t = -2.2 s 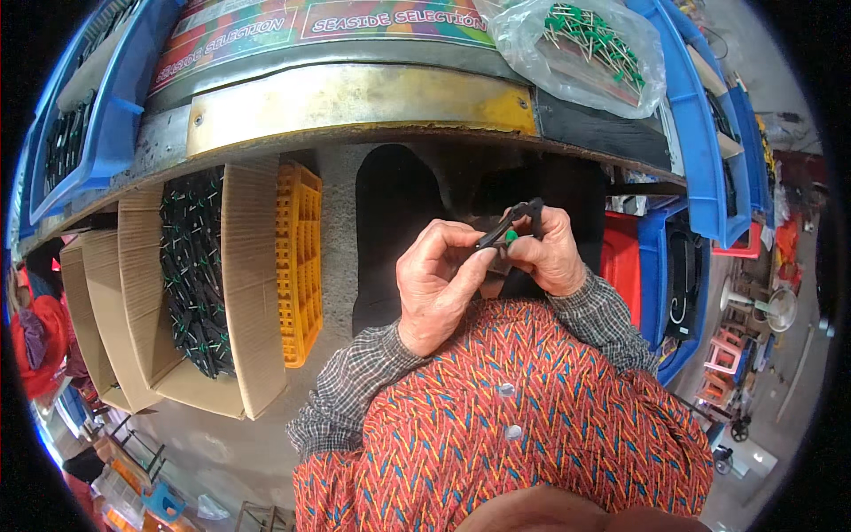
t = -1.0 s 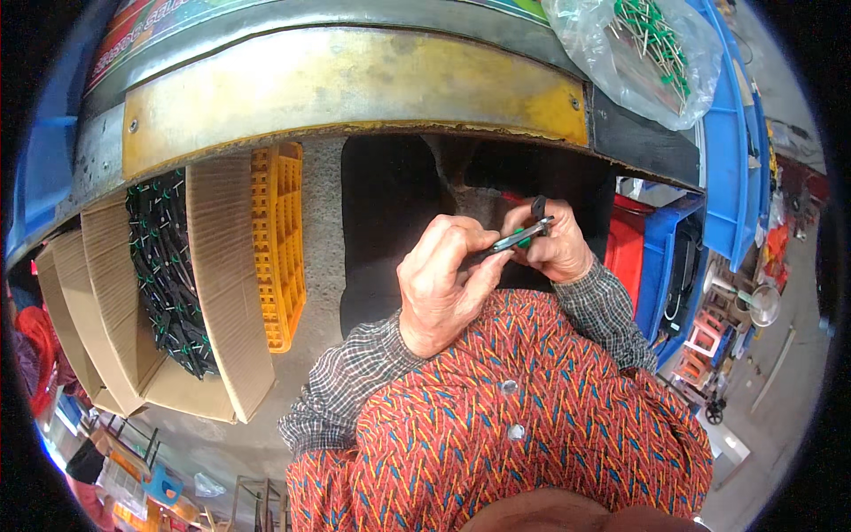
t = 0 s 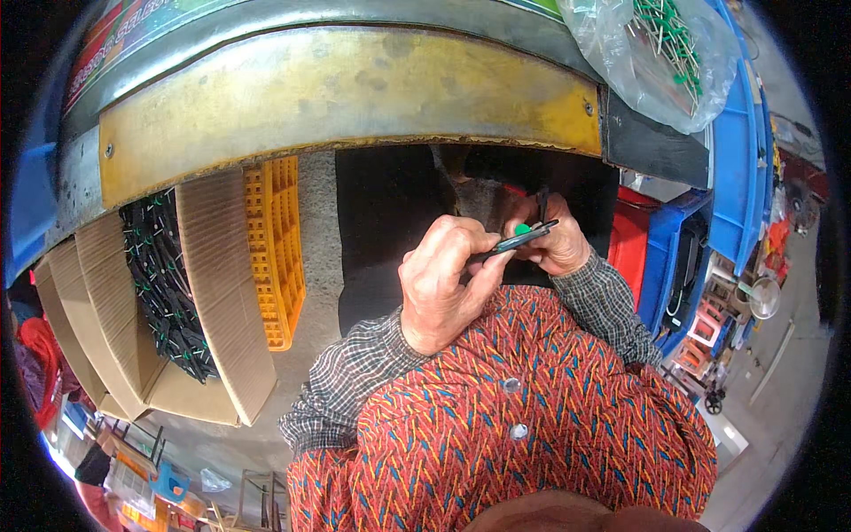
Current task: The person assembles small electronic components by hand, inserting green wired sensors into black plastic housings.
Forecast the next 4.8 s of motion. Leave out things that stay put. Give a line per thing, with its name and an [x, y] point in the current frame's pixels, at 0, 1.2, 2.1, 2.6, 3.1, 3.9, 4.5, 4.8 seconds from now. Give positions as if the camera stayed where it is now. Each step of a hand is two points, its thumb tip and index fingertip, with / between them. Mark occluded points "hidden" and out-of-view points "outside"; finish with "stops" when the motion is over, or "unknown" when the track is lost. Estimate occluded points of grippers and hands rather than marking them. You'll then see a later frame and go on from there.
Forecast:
black plastic lever piece: [515, 242] [509, 246] [488, 256] [489, 267] [453, 261] [446, 279] [453, 288] [467, 276]
black plastic lever piece: [543, 207] [537, 208] [538, 226] [531, 237] [501, 247] [524, 271] [552, 249] [567, 261]
metal pin with green cross: [523, 231] [517, 233] [513, 247] [505, 260] [486, 265] [485, 280] [491, 285] [506, 281]
left hand: [500, 255]/[487, 243] [495, 258]/[482, 246] [479, 267]/[472, 262] [498, 278]/[503, 250] [480, 273]/[482, 255] [483, 288]/[485, 268] [496, 297]/[497, 275] [509, 295]/[509, 269]
right hand: [530, 247]/[512, 231] [527, 242]/[510, 235] [508, 261]/[506, 244] [505, 269]/[502, 255] [514, 260]/[507, 253] [536, 281]/[517, 267] [546, 270]/[540, 251] [556, 274]/[557, 256]

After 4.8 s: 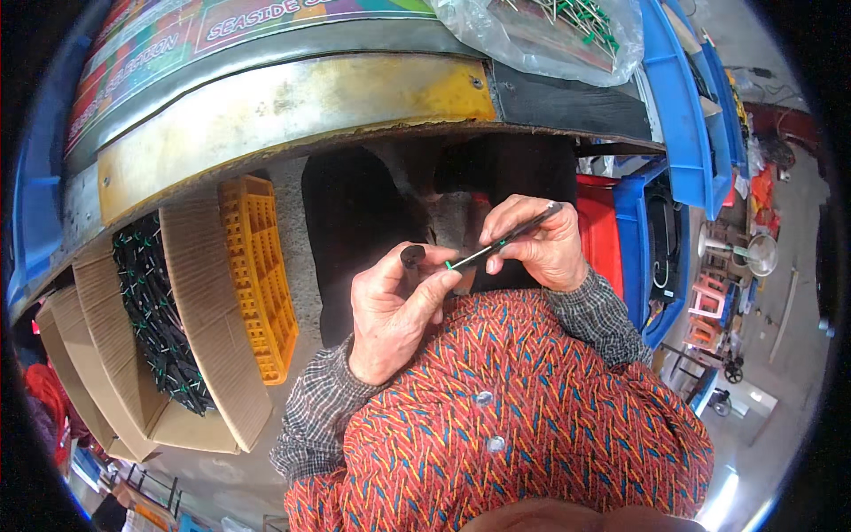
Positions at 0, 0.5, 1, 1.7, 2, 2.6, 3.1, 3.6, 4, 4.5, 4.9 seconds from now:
black plastic lever piece: [411, 266] [416, 246] [415, 248] [414, 248] [415, 254] [424, 265] [431, 274] [420, 258] [414, 254] [404, 248] [405, 242]
black plastic lever piece: [509, 237] [507, 229] [504, 232] [497, 238] [490, 239] [466, 253] [477, 254] [471, 240] [467, 220] [454, 210] [445, 194]
metal pin with green cross: [451, 266] [453, 247] [451, 249] [449, 251] [447, 252] [463, 256] [458, 254] [443, 254] [444, 244] [438, 240] [435, 231]
left hand: [454, 277]/[451, 254] [457, 257]/[456, 238] [455, 257]/[454, 241] [456, 261]/[454, 241] [452, 261]/[450, 245] [447, 281]/[452, 259] [448, 276]/[446, 258] [441, 265]/[438, 246] [436, 248]/[445, 239] [421, 229]/[419, 189] [427, 226]/[412, 177]
right hand: [501, 252]/[497, 234] [493, 243]/[492, 225] [489, 246]/[489, 227] [482, 252]/[485, 231] [484, 246]/[485, 233] [477, 256]/[475, 247] [475, 239]/[467, 238] [477, 240]/[470, 239] [470, 228]/[467, 230] [465, 218]/[458, 226] [432, 282]/[458, 188]

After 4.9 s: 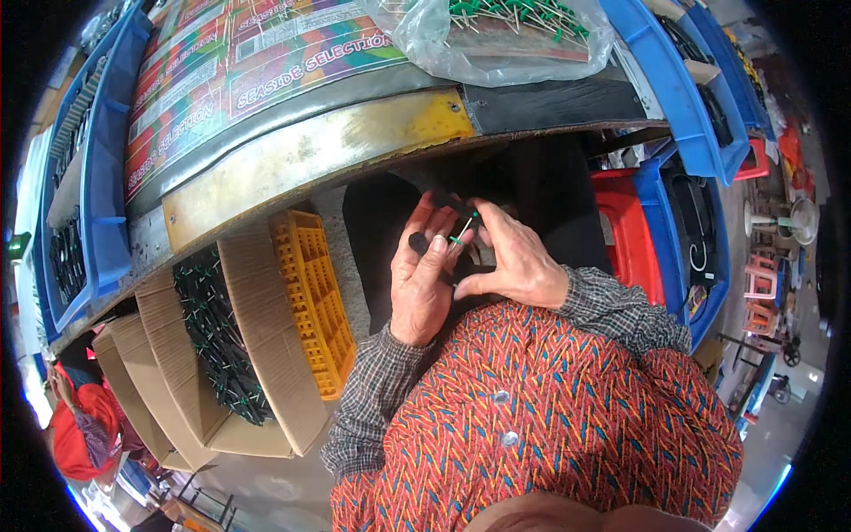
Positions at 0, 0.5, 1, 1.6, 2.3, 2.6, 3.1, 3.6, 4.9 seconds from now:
black plastic lever piece: [428, 253] [444, 268] [448, 266] [446, 253] [440, 258] [439, 258] [437, 266] [430, 275] [438, 273]
black plastic lever piece: [459, 207] [457, 202] [453, 208] [459, 235] [447, 230] [445, 230] [447, 241] [442, 245] [447, 249]
metal pin with green cross: [455, 241] [458, 237] [456, 241] [452, 247] [446, 244] [445, 244] [445, 251] [439, 257] [441, 262]
left hand: [443, 237]/[429, 196] [431, 233]/[423, 182] [431, 221]/[434, 185] [417, 222]/[436, 215] [424, 246]/[426, 234] [423, 244]/[427, 232] [431, 248]/[431, 227] [420, 234]/[428, 232] [428, 233]/[439, 233]
right hand: [458, 287]/[472, 200] [465, 278]/[473, 184] [461, 275]/[463, 205] [463, 270]/[469, 239] [466, 247]/[460, 249] [465, 243]/[459, 254] [464, 251]/[460, 265] [456, 261]/[455, 275] [448, 264]/[457, 262]

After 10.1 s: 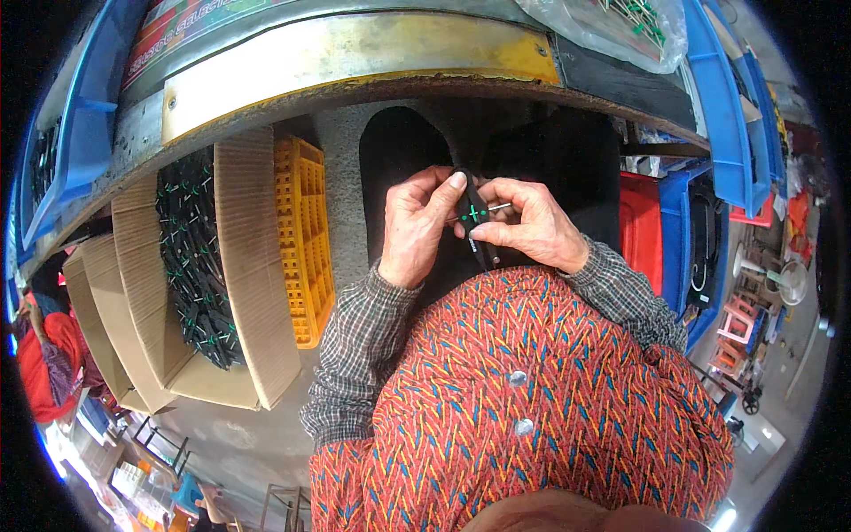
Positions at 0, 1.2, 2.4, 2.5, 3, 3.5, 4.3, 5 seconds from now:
black plastic lever piece: [472, 225] [448, 222] [443, 222] [444, 223] [445, 223] [446, 223] hidden hidden
black plastic lever piece: [483, 215] [463, 218] [459, 219] [460, 221] [461, 221] [460, 221] hidden hidden
metal pin with green cross: [473, 213] [451, 209] [445, 207] [446, 209] [448, 209] [448, 210] hidden hidden
left hand: [460, 179]/[471, 183] [432, 173]/[444, 177] [425, 172]/[439, 176] [426, 173]/[440, 177] [427, 174]/[440, 177] [427, 175]/[439, 178] [149, 225]/[159, 217] [184, 210]/[180, 204]

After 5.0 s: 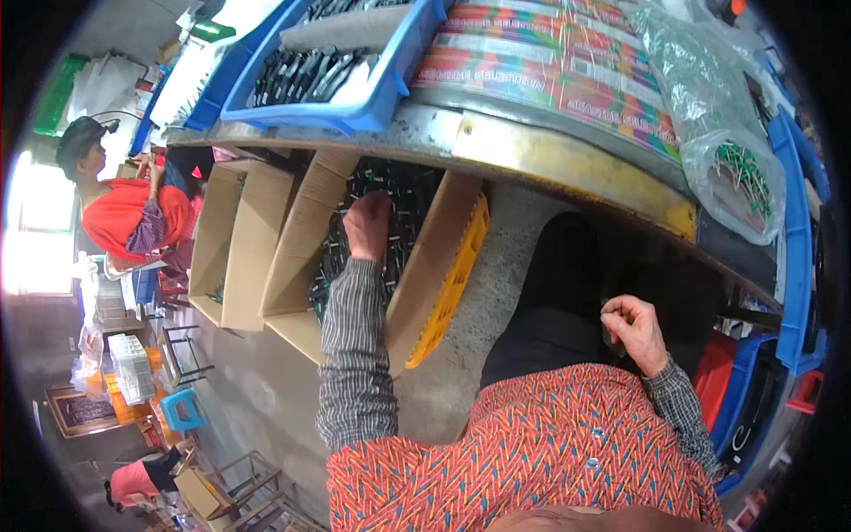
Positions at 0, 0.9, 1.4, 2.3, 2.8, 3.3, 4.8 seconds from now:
black plastic lever piece: hidden hidden hidden [360, 14] [560, 155] [636, 212] [617, 274]
metal pin with green cross: hidden hidden hidden hidden hidden [744, 201] [654, 301]
left hand: [386, 202]/[383, 195] [333, 79]/[332, 70] [334, 78]/[331, 69] [364, 32]/[359, 22] [561, 177]/[562, 169] [638, 237]/[637, 233] [633, 295]/[629, 296]
right hand: [607, 317]/[606, 316] [606, 311]/[604, 311] [604, 311]/[604, 311] [732, 190]/[738, 183] [734, 178]/[733, 175] [750, 223]/[755, 221] [670, 307]/[671, 310]

